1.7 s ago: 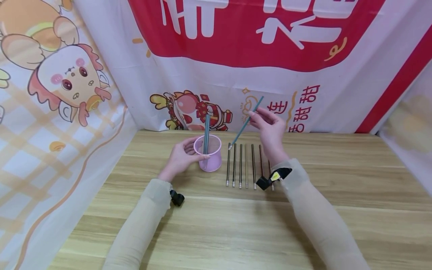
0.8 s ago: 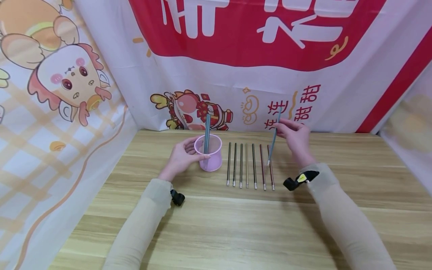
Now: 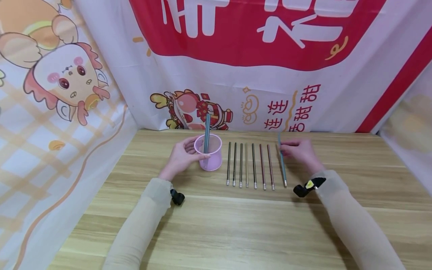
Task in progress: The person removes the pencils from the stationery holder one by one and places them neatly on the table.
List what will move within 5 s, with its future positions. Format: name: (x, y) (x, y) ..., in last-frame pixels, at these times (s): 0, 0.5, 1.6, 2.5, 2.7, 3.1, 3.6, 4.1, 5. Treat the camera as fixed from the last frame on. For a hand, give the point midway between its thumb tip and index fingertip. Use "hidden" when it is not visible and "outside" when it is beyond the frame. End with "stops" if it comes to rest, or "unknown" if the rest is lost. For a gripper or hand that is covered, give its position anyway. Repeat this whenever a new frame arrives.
right hand: (276, 145) (274, 150) (272, 153) (275, 132) (265, 129) (230, 133) (209, 133) (203, 133) (210, 130)

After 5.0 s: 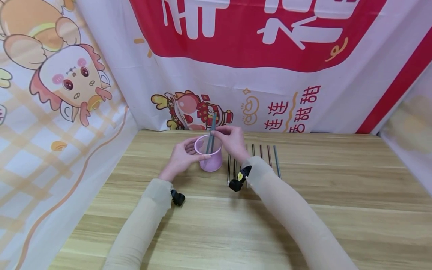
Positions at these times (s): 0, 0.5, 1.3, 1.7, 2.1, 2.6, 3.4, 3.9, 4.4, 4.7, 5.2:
blue pencil: (213, 135) (220, 132) (244, 116) (261, 120) (274, 127) (286, 144) (288, 165) stops
right hand: (210, 131) (218, 125) (241, 111) (259, 115) (271, 122) (284, 132) (283, 152) (282, 156) (281, 157) (281, 157) (285, 146)

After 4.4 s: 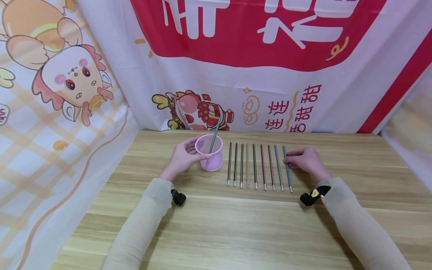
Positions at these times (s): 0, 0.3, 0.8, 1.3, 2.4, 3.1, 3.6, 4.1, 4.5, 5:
blue pencil: (215, 137) (215, 137) (215, 137) (215, 137) (215, 136) (218, 134) (226, 128) (241, 123) (261, 124) (290, 137)
right hand: (282, 157) (281, 156) (285, 145) (271, 135) (213, 133) (216, 129) (226, 122) (242, 114) (262, 116) (289, 125)

